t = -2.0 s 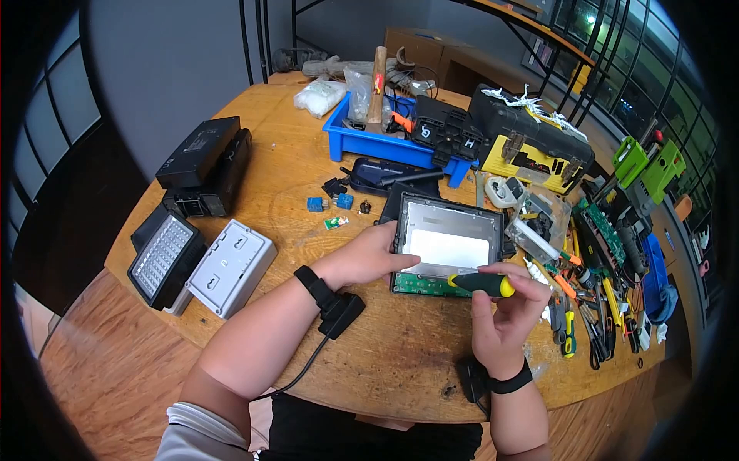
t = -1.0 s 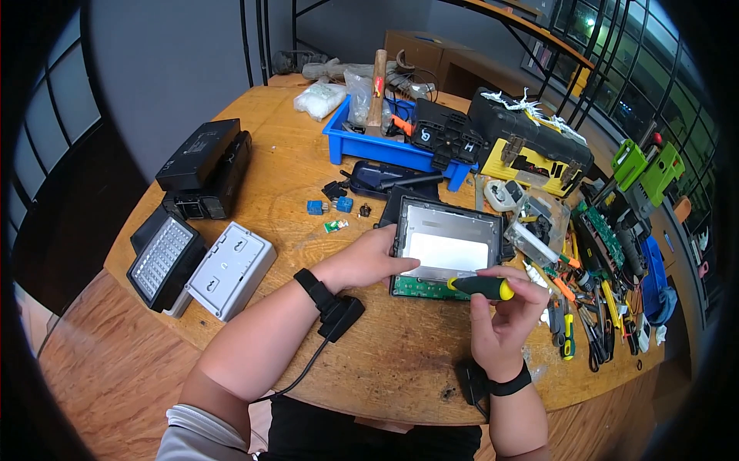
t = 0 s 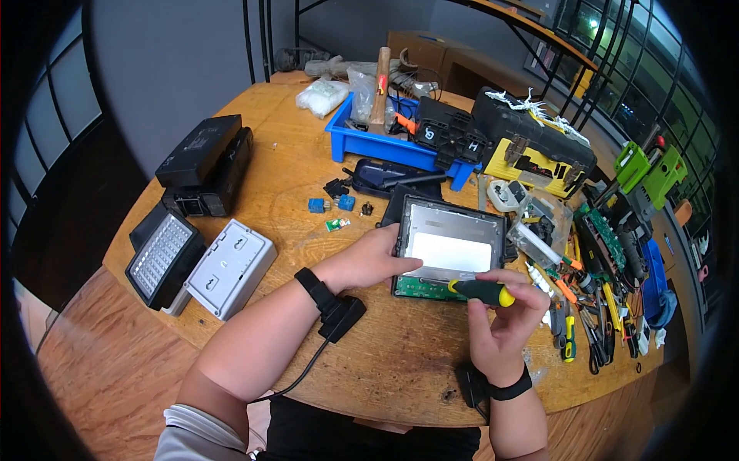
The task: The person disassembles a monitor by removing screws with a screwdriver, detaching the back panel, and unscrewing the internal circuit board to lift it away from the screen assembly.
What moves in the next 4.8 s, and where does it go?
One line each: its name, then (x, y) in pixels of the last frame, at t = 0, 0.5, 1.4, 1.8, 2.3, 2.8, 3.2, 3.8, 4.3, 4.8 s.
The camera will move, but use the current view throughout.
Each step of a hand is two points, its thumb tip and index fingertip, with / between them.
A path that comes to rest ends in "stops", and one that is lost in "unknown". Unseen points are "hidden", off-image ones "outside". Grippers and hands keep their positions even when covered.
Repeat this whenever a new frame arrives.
green and yellow screwdriver: (472, 289) (468, 307) (480, 290) (483, 286) (480, 288) (480, 289) (477, 301) stops
right hand: (468, 302)/(508, 287) (446, 311)/(467, 293) (475, 297)/(504, 267) (493, 291)/(524, 272) (497, 296)/(520, 289) (498, 297)/(521, 289) (489, 295)/(496, 299) stops

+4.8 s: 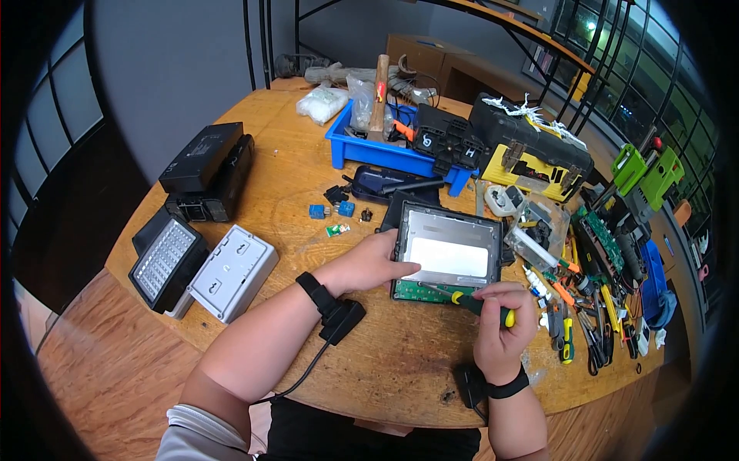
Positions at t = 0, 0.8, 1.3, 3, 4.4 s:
right hand: (484, 296)/(491, 303) (482, 296)/(491, 302) (483, 296)/(490, 302) (480, 297)/(489, 299) (462, 309)/(474, 310)

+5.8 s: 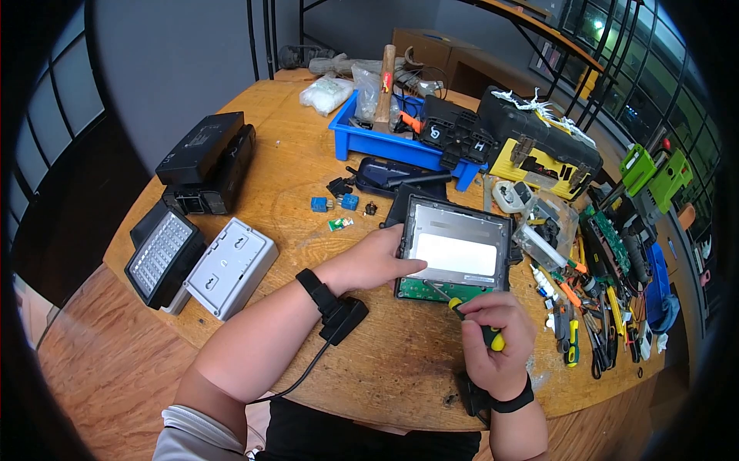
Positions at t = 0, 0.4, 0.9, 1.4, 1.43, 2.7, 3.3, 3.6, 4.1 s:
green and yellow screwdriver: (468, 316) (447, 338) (443, 343) (452, 338) (453, 337) (481, 307) (481, 309) stops
right hand: (459, 320)/(473, 317) (421, 346)/(432, 332) (415, 348)/(422, 335) (424, 340)/(432, 327) (425, 339)/(433, 326) (456, 303)/(471, 286) (459, 300)/(468, 296) (457, 301)/(466, 298) (456, 305)/(463, 302)

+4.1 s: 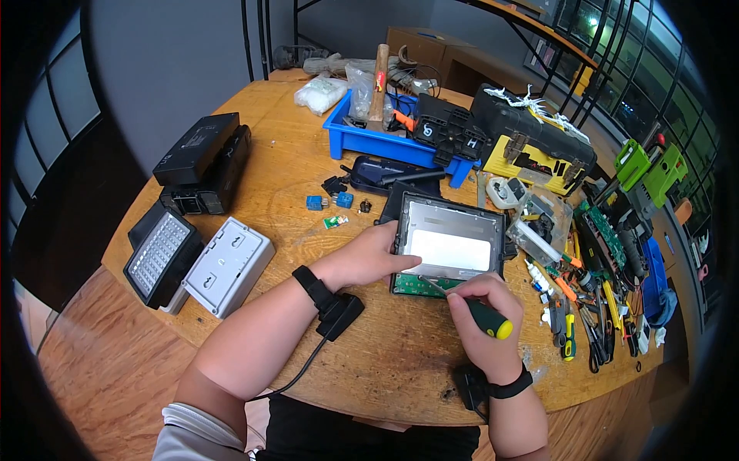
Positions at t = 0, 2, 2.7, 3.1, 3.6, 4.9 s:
green and yellow screwdriver: (473, 307) (461, 315) (459, 315) (458, 316) (457, 317) (452, 323)
right hand: (450, 299)/(457, 296) (439, 308)/(448, 304) (439, 308)/(448, 304) (437, 310)/(445, 306) (434, 313)/(443, 307) (429, 317)/(435, 312)

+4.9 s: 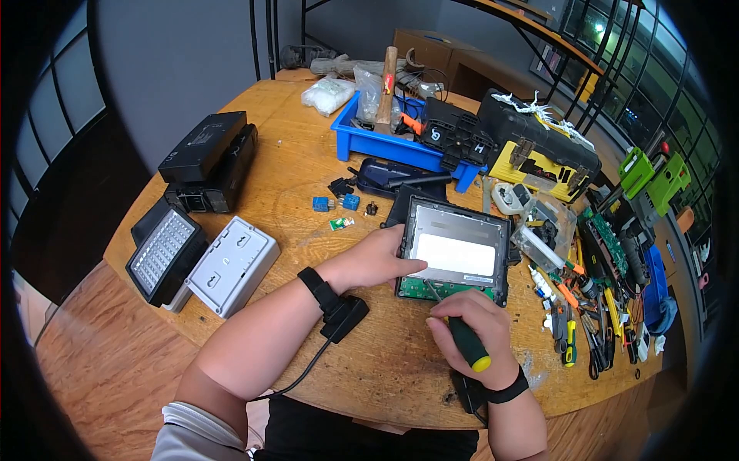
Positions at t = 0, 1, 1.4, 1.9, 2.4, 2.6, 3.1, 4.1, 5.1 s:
green and yellow screwdriver: (457, 327) (446, 338) stops
right hand: (434, 321)/(441, 316) (418, 335)/(424, 323) (416, 336)/(423, 324) (417, 334)/(425, 323) stops

